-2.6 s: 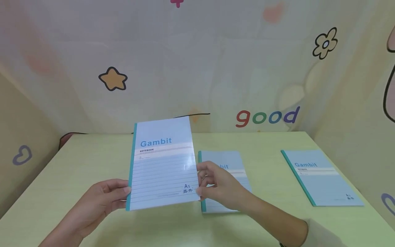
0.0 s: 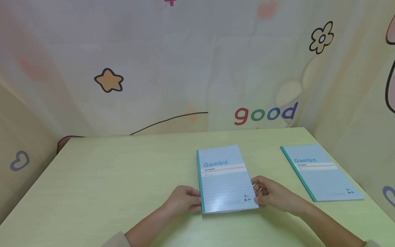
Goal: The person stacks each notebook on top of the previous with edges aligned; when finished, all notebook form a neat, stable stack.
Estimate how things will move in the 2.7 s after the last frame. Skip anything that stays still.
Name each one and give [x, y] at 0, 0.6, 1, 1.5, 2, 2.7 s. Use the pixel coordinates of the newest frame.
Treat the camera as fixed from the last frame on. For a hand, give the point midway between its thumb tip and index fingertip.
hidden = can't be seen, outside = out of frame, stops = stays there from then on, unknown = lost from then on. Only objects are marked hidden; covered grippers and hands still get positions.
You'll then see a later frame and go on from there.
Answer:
left hand: [203, 193] [204, 191] [204, 191] [205, 192] [205, 191] [234, 176]
right hand: [249, 186] [250, 188] [250, 188] [250, 187] [249, 188] [280, 176]

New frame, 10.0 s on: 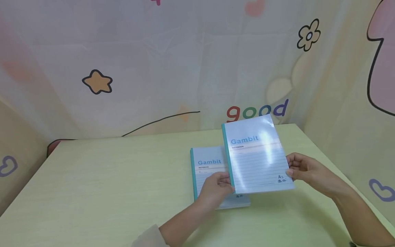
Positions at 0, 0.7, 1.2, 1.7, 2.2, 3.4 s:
light blue Gambit notebook: [256, 154] [234, 157] [223, 161] [220, 168] [218, 172] [217, 176]
left hand: [232, 178] [212, 180] [202, 183] [199, 188] [198, 191] [198, 195]
right hand: [282, 166] [258, 169] [248, 172] [245, 176] [243, 178] [241, 183]

